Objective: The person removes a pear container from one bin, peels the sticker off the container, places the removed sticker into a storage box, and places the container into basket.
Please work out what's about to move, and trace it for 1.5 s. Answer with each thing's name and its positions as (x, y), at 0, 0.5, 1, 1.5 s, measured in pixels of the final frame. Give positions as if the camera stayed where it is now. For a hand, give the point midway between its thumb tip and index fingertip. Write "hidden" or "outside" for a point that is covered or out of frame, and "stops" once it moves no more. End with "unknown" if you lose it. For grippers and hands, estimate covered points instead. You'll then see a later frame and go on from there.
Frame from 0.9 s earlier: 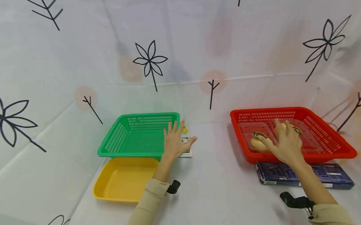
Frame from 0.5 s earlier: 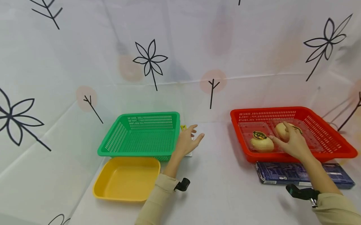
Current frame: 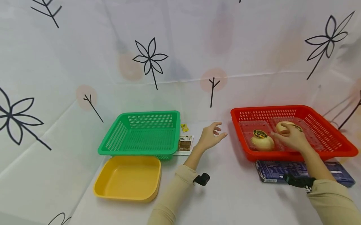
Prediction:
left hand: (230, 129) (247, 131) (258, 134) (266, 130)
right hand: (283, 129) (277, 132) (276, 134) (279, 132)

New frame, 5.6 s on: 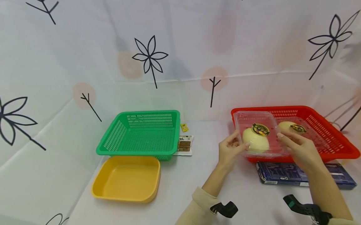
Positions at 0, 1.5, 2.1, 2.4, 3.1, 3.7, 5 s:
clear plastic container with pear: (258, 134) (218, 157) (215, 165) (213, 167) stops
round black and yellow sticker: (261, 129) (220, 154) (215, 162) (214, 164) stops
left hand: (250, 138) (209, 161) (205, 168) (204, 169) (208, 156) (220, 156) (222, 162)
right hand: (284, 134) (241, 158) (236, 165) (235, 166) stops

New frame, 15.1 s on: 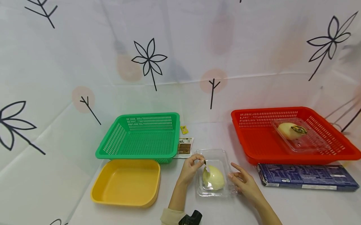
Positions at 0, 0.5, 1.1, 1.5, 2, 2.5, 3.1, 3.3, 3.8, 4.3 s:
round black and yellow sticker: (206, 167) (205, 166) (206, 162) (198, 162) (165, 169) (132, 175) (133, 180) (134, 180) (129, 174) (127, 174)
left hand: (209, 163) (209, 162) (207, 160) (198, 163) (164, 167) (130, 174) (132, 177) (134, 179) (131, 178) (129, 179)

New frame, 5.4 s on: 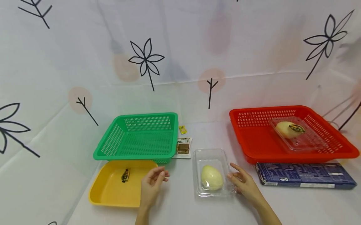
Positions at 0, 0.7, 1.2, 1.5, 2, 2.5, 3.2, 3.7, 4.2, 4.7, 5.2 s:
clear plastic container with pear: (213, 173) (213, 173) (213, 173) (213, 175) (206, 161) (191, 140) (161, 126) (141, 127) (129, 132) (132, 140) (133, 140)
left hand: (169, 172) (202, 175) (204, 177) (203, 179) (196, 170) (181, 153) (151, 138) (130, 138) (117, 139) (121, 141) (124, 141)
right hand: (235, 170) (235, 171) (235, 173) (236, 180) (230, 170) (214, 150) (181, 137) (160, 138) (147, 140) (148, 143) (158, 136)

